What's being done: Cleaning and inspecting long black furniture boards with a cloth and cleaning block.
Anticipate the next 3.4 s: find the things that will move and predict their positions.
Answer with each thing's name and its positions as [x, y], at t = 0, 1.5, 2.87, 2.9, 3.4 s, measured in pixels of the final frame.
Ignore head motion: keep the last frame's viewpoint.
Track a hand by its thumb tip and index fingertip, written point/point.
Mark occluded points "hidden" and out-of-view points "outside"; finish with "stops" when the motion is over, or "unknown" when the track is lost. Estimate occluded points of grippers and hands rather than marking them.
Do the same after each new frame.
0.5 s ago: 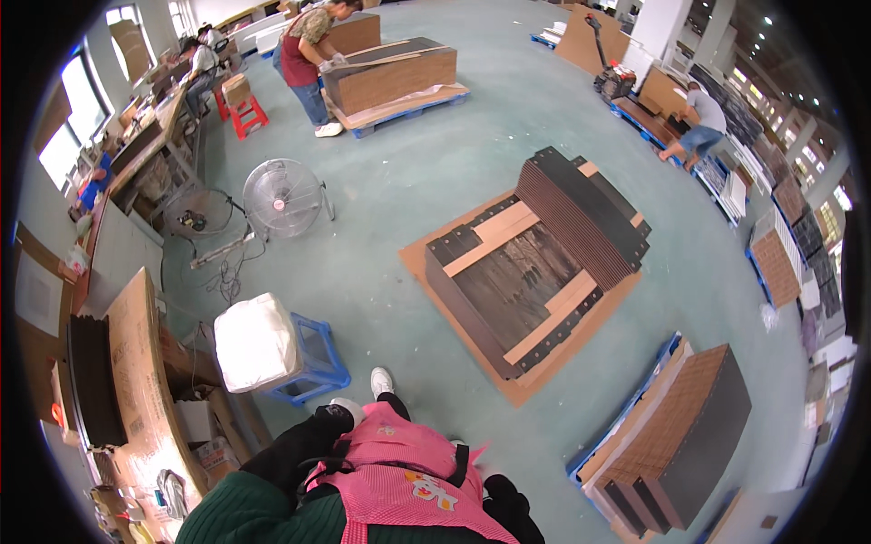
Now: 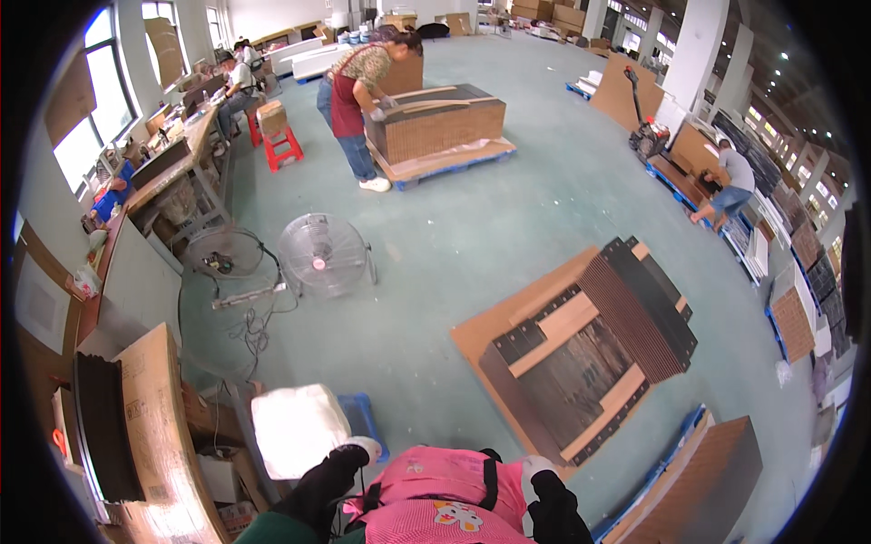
left hand: [377, 456]/[380, 453] [417, 275]/[414, 278] [439, 259]/[430, 263] [444, 259]/[435, 264] [480, 268]/[474, 267]
right hand: [523, 464]/[524, 465] [490, 384]/[489, 394] [486, 332]/[488, 342] [488, 334]/[488, 344] [476, 386]/[468, 390]

